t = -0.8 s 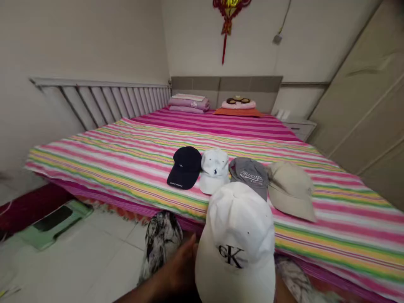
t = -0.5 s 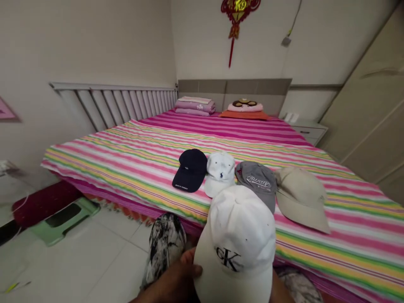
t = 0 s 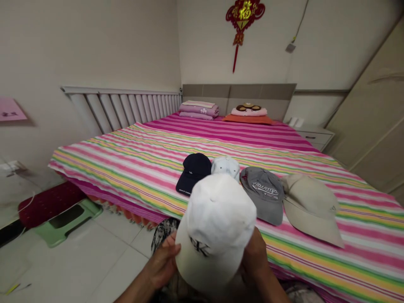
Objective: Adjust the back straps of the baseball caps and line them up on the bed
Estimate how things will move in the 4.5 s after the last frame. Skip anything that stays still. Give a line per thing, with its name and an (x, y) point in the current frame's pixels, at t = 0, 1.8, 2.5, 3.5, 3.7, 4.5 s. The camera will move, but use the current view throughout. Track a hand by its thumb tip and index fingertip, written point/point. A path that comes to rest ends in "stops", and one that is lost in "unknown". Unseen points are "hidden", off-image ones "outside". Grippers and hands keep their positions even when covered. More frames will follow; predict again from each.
white CK baseball cap: (215, 229) (167, 167) (167, 167) (167, 167) (166, 167) (173, 169)
navy baseball cap: (194, 171) (194, 171) (195, 174) (201, 176) stops
pale blue Polo baseball cap: (225, 167) (225, 167) (225, 167) (230, 182) stops
right hand: (237, 231)/(236, 221) (256, 220)/(256, 224) (253, 216)/(258, 220) (235, 210)/(236, 211) (236, 213)/(238, 213) (242, 226)/(244, 224)

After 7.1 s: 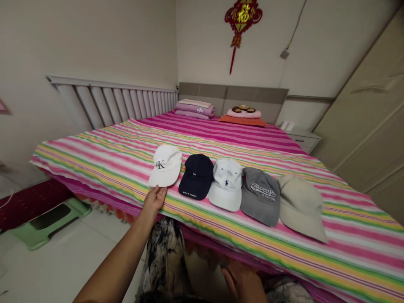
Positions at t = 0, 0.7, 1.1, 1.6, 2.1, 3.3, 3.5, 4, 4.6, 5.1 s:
white CK baseball cap: (166, 165) (215, 244) (234, 277) (243, 296) (243, 302) (163, 183) (159, 164) (168, 170) (180, 177) (180, 177)
navy baseball cap: (197, 176) (197, 176) (197, 176) (197, 176) (197, 176) (197, 176) (196, 169) (204, 172) (220, 206) (233, 252)
left hand: (160, 186)/(157, 185) (196, 251)/(198, 249) (212, 237)/(218, 234) (213, 252)/(230, 243) (235, 251)/(234, 253) (139, 141)/(144, 147) (143, 133)/(149, 137) unknown
right hand: (223, 270)/(224, 275) (248, 220)/(239, 215) (256, 237)/(252, 234) (248, 242)/(243, 246) (245, 248)/(247, 257) (203, 196)/(202, 203) (195, 188)/(197, 190) (205, 199)/(209, 195) (227, 243)/(222, 237) (255, 263)/(249, 249)

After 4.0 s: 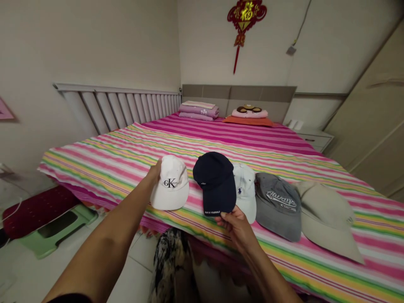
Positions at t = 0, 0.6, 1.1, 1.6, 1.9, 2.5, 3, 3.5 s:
white CK baseball cap: (177, 177) (189, 185) stops
navy baseball cap: (216, 181) (241, 225) (264, 290) outside outside outside (247, 276) (193, 163)
right hand: (220, 212)/(223, 207) (250, 269)/(242, 259) (283, 291)/(273, 272) (283, 266)/(282, 281) (285, 269)/(281, 275) outside/(248, 273) (274, 236)/(270, 227) (250, 222)/(252, 226)

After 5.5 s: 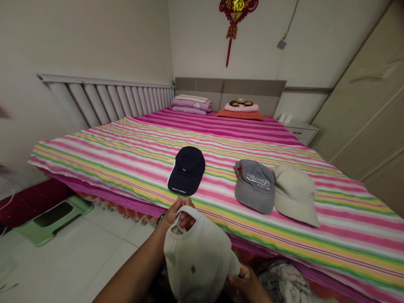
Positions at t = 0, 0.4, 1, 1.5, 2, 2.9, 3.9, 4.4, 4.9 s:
pale blue Polo baseball cap: (199, 255) (205, 259) (215, 267) (217, 270) (217, 274) (216, 262) (193, 154) (186, 169) (188, 166)
left hand: (178, 196)/(184, 216) (203, 215)/(201, 220) (208, 231)/(225, 224) (213, 238)/(223, 226) (223, 233)/(224, 234) (212, 219)/(212, 218) (186, 129)/(187, 125) (178, 148)/(179, 150) (174, 138)/(174, 137)
right hand: (228, 275)/(225, 274) (234, 251)/(233, 245) (237, 232)/(238, 232) (238, 232)/(241, 234) (232, 231)/(235, 241) (240, 217)/(242, 226) (241, 213)/(239, 211) (262, 213)/(263, 215) (258, 199)/(264, 201)

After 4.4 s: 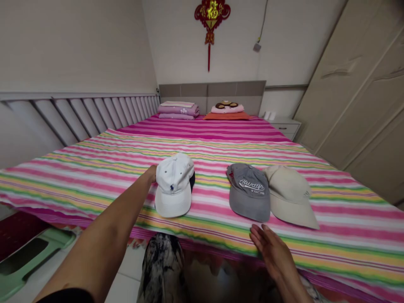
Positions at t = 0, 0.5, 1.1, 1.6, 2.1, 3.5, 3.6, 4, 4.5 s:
gray Always baseball cap: (249, 191) (248, 189) (239, 239) (247, 299) outside (234, 302) (233, 301) (228, 302) (225, 293)
left hand: (163, 160)/(165, 163) (157, 152)/(158, 150) (216, 207)/(221, 187) (236, 263)/(244, 233) (244, 268)/(243, 256) (240, 265)/(235, 245) (239, 264)/(233, 244) (239, 264)/(233, 244) (236, 256)/(230, 241)
right hand: (260, 224)/(262, 225) (254, 208)/(260, 209) (269, 287)/(253, 263) (255, 258)/(250, 248) (253, 270)/(242, 255) (260, 261)/(254, 264) (259, 261)/(251, 254) (244, 264)/(237, 253) (242, 260)/(235, 250)

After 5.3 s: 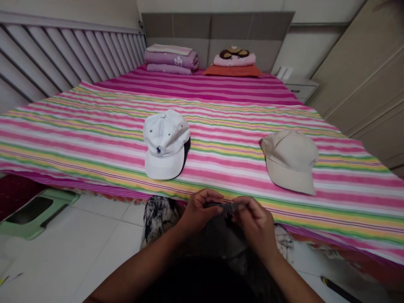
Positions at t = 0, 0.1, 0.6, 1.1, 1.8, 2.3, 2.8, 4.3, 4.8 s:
gray Always baseball cap: (220, 234) (221, 234) (213, 236) (167, 199) (161, 140) stops
beige baseball cap: (290, 159) (290, 159) (290, 159) (290, 159) (290, 159) (290, 159) (278, 151) (219, 251) (222, 249)
left hand: (225, 209)/(221, 196) (224, 209)/(220, 197) (201, 202)/(200, 188) (140, 157)/(133, 150) (171, 137)/(161, 119) (181, 210)/(189, 203) (201, 214)/(210, 206) (210, 226)/(232, 208) (219, 213)/(228, 213)
right hand: (239, 202)/(232, 199) (244, 195)/(237, 196) (238, 198)/(240, 208) (222, 152)/(218, 174) (205, 150)/(205, 155) unknown

